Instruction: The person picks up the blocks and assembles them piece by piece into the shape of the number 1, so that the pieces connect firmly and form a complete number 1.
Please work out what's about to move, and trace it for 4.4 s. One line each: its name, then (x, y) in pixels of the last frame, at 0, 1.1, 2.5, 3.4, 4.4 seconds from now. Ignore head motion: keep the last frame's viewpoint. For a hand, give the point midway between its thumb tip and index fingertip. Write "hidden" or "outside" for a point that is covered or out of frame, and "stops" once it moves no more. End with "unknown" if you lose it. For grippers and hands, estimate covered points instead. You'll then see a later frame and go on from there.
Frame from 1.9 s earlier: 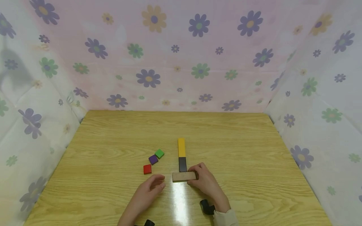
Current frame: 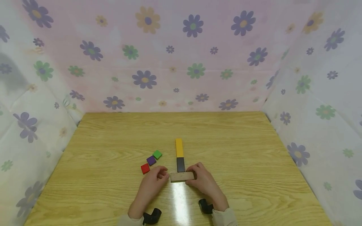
green cube: (157, 154) (157, 154) (157, 154) (155, 156) (163, 135)
left hand: (171, 173) (178, 178) stops
right hand: (189, 177) (189, 177) (165, 154) (156, 158) (163, 135)

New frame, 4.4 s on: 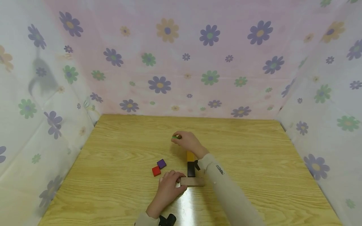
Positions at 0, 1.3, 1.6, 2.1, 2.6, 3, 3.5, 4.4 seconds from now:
plain wooden rectangular block: (192, 181) (192, 182) (192, 182) (192, 184) (193, 185) (193, 188) stops
green cube: (175, 138) (190, 139) (189, 140) (190, 141) (189, 142) (190, 144) stops
left hand: (190, 183) (190, 183) (190, 184) (190, 185) (190, 188) (190, 191) stops
right hand: (175, 139) (191, 138) (191, 139) (191, 140) (191, 141) stops

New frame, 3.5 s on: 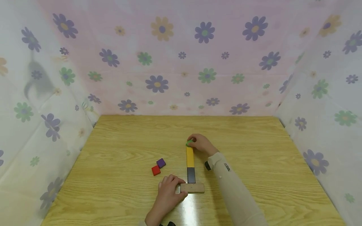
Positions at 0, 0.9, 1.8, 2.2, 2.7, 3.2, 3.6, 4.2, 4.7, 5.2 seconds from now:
red cube: (156, 170) (156, 170) (156, 170) (156, 170) (156, 170) (155, 169) (160, 172) (167, 169) (174, 162) (178, 152)
purple cube: (161, 163) (161, 163) (161, 163) (161, 163) (161, 163) (161, 163) (161, 163) (162, 160) (164, 154) (163, 149)
left hand: (190, 190) (189, 189) (188, 188) (185, 184) (167, 178) (159, 171) (163, 174) (171, 170) (178, 164) (182, 153)

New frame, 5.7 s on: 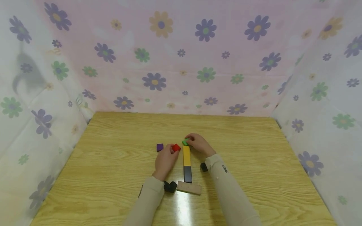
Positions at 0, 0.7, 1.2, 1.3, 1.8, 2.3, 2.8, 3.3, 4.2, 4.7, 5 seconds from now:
green cube: (186, 142) (185, 142) (186, 141) (186, 142) (186, 142) (186, 142) (187, 142) (188, 142) (192, 143) stops
red cube: (176, 148) (178, 145) (179, 144) (180, 144) (181, 144) (182, 144) (182, 144) (183, 144) (185, 144) stops
left hand: (179, 149) (181, 146) (183, 145) (183, 145) (184, 144) (183, 144) (184, 143) (185, 144) (187, 143) stops
right hand: (189, 140) (189, 141) (189, 140) (189, 140) (189, 141) (189, 140) (191, 139) (192, 140) (196, 140) stops

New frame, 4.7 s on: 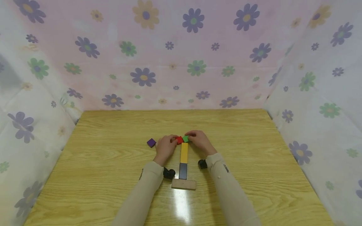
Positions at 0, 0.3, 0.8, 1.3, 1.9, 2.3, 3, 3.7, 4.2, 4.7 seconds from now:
left hand: (181, 139) (181, 139) (181, 139) (179, 141) (182, 167) (190, 180) stops
right hand: (190, 136) (190, 136) (190, 136) (190, 136) (189, 136) (186, 136) (186, 136) (186, 138) (183, 137) (182, 137)

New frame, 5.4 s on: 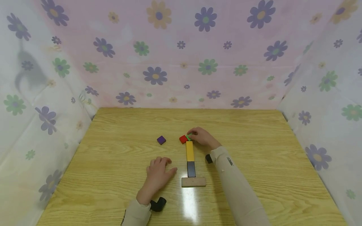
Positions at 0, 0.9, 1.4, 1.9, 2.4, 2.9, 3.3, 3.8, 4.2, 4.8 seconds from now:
purple cube: (161, 140) (161, 140) (166, 144) (167, 144) (169, 145) (179, 144) stops
left hand: (178, 167) (162, 140) (169, 145) (170, 145) (171, 146) (182, 147) stops

